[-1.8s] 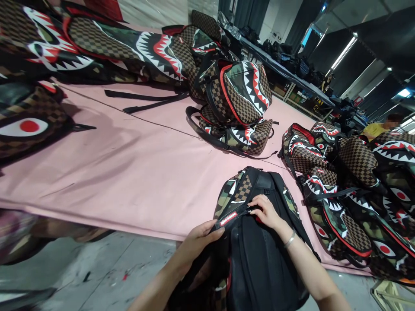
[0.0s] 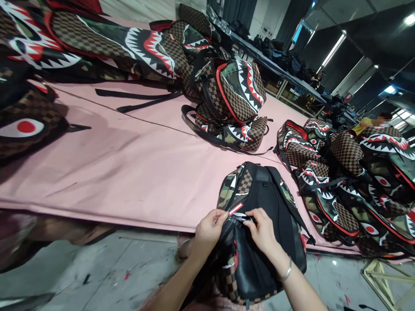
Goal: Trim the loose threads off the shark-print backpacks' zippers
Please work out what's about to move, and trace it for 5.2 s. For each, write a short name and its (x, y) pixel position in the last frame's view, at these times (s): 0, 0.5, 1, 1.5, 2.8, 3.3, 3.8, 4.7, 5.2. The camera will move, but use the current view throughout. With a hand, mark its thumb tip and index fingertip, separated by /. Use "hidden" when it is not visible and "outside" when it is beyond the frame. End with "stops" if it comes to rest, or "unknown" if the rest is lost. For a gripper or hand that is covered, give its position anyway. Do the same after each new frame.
shark-print backpack with black padded back: (259, 230) (259, 229) (258, 230) (259, 228) (260, 227) (258, 231) (197, 262) (190, 262) (190, 262)
thread snips with red ribbon: (244, 218) (240, 220) (269, 218) (263, 222) (257, 217) (319, 241) (247, 302) (248, 258) (292, 251)
left hand: (228, 213)/(227, 217) (230, 211)/(229, 214) (174, 227)/(178, 211) (240, 216)/(246, 209) (246, 213)/(243, 219) (230, 253)/(232, 247) unknown
right hand: (247, 220)/(245, 216) (242, 225)/(241, 223) (270, 219)/(269, 218) (265, 223)/(264, 222) (260, 217)/(261, 214) (314, 233)/(316, 240) outside (248, 262)/(253, 265) (289, 230)/(280, 253)

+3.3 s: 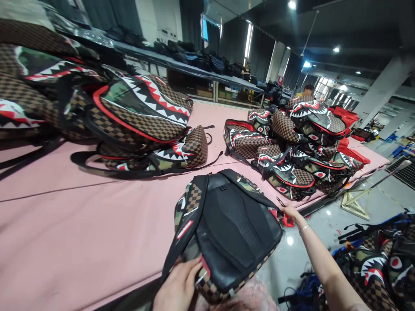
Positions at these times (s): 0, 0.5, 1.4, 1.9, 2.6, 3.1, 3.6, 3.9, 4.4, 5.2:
shark-print backpack with black padded back: (226, 232) (152, 300) (142, 306) (144, 306) (152, 301) (149, 301) (152, 298) stops
thread snips with red ribbon: (282, 206) (222, 292) (215, 259) (248, 227) (223, 259) (228, 259) (229, 260) (230, 260) (231, 252) (241, 249)
right hand: (276, 202)/(280, 207) outside/(224, 306) (214, 263)/(224, 262) (238, 214)/(239, 236) (212, 267)/(212, 266) (228, 262)/(230, 259) (231, 262)/(233, 257) (230, 260)/(234, 258) (235, 255)/(238, 253) (238, 250)/(237, 248)

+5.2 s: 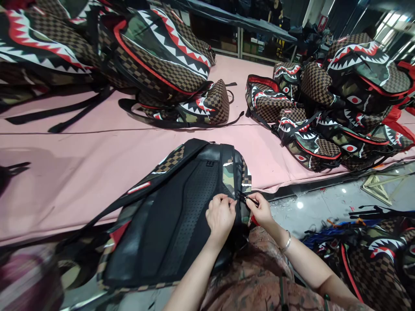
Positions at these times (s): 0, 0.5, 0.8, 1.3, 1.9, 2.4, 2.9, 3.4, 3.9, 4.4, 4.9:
shark-print backpack with black padded back: (180, 218) (182, 216) (182, 215) (182, 216) (182, 216) (183, 217) (184, 217) (177, 225) (161, 232) (160, 235) (156, 240)
thread snips with red ribbon: (251, 200) (248, 202) (244, 205) (247, 203) (257, 204) (245, 200) (257, 204) (257, 230) (248, 231) (249, 226) (243, 228)
left hand: (235, 202)/(233, 204) (222, 198)/(227, 199) (227, 204)/(229, 202) (236, 205)/(234, 206) (238, 202)/(233, 200) (230, 198)/(231, 203) (221, 207)/(226, 223) (231, 235)/(236, 226) (227, 234)/(231, 237) (228, 232)/(232, 238) (212, 233)/(228, 234)
right hand: (248, 201)/(247, 199) (248, 205)/(249, 201) (246, 208)/(246, 205) (243, 205)/(243, 202) (257, 206)/(256, 203) (248, 204)/(248, 201) (256, 208)/(254, 208) (242, 245)/(244, 233) (241, 240)/(242, 231) (246, 232)/(248, 228) (244, 233)/(245, 228)

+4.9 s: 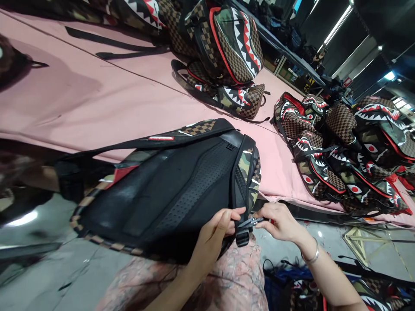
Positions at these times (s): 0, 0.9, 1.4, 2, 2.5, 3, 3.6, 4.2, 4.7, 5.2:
shark-print backpack with black padded back: (174, 194) (176, 193) (179, 192) (177, 194) (177, 194) (178, 191) (183, 190) (182, 192) (186, 188) (188, 188)
thread snips with red ribbon: (254, 221) (240, 247) (251, 227) (243, 208) (239, 210) (250, 224) (247, 229) (249, 242) (254, 238) (264, 212)
left hand: (230, 211)/(238, 221) (236, 206)/(225, 219) (226, 199)/(228, 203) (224, 199)/(229, 204) (225, 199)/(228, 203) (226, 198)/(228, 200) (233, 199)/(239, 197) (235, 204)/(228, 201) (242, 217)/(250, 212) (247, 223)/(250, 218)
right hand: (255, 226)/(254, 222) (241, 241)/(239, 241) (248, 233)/(248, 219) (246, 212)/(244, 209) (241, 214)/(239, 211) (243, 227)/(244, 218) (251, 223)/(243, 216) (247, 221)/(246, 232) (251, 221)/(249, 228) (247, 218)/(253, 218)

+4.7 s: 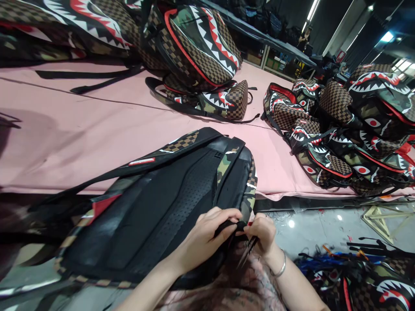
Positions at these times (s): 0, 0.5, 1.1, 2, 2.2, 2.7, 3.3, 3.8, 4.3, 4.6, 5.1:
shark-print backpack with black padded back: (163, 212) (167, 211) (169, 207) (166, 214) (164, 215) (160, 215) (158, 215) (156, 215) (162, 212) (170, 211) (178, 211)
thread snips with red ribbon: (249, 248) (259, 216) (273, 199) (264, 228) (264, 223) (266, 218) (256, 210) (256, 209) (250, 227) (245, 222) (236, 228)
left hand: (234, 228)/(243, 220) (241, 233)/(244, 226) (244, 233)/(245, 228) (235, 226)/(234, 231) (234, 224)/(234, 229) (237, 231)/(243, 228) (234, 230)/(238, 232) (228, 228)/(233, 233) (223, 234)/(229, 227) (223, 234)/(221, 233) (218, 230)/(214, 239)
right hand: (243, 231)/(244, 237) (241, 227)/(250, 224) (267, 203)/(267, 209) (257, 233)/(262, 232) (256, 231)/(262, 227) (259, 226)/(268, 221) (245, 227)/(256, 222) (248, 224)/(259, 219) (237, 241)/(241, 231) (229, 235)/(234, 228) (229, 230)/(227, 234)

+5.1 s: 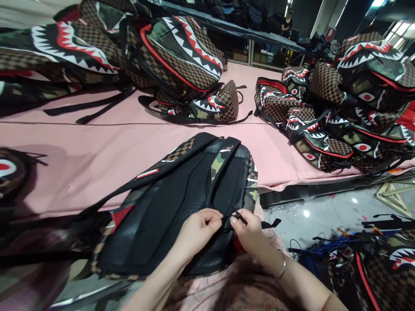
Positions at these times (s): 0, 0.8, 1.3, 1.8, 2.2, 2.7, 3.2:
thread snips with red ribbon: (240, 218) (246, 221) (262, 218) (254, 220) (253, 218) (245, 224) (240, 225)
left hand: (222, 222)/(220, 230) (236, 228)/(237, 222) (234, 227)/(233, 223) (234, 227)/(234, 224) (232, 227)/(233, 224) (226, 219)/(223, 220) (224, 219)/(223, 220)
right hand: (233, 220)/(232, 224) (238, 222)/(235, 221) (254, 216)/(252, 220) (249, 226)/(248, 225) (247, 222)/(249, 223) (247, 231)/(244, 224) (241, 231)/(240, 223)

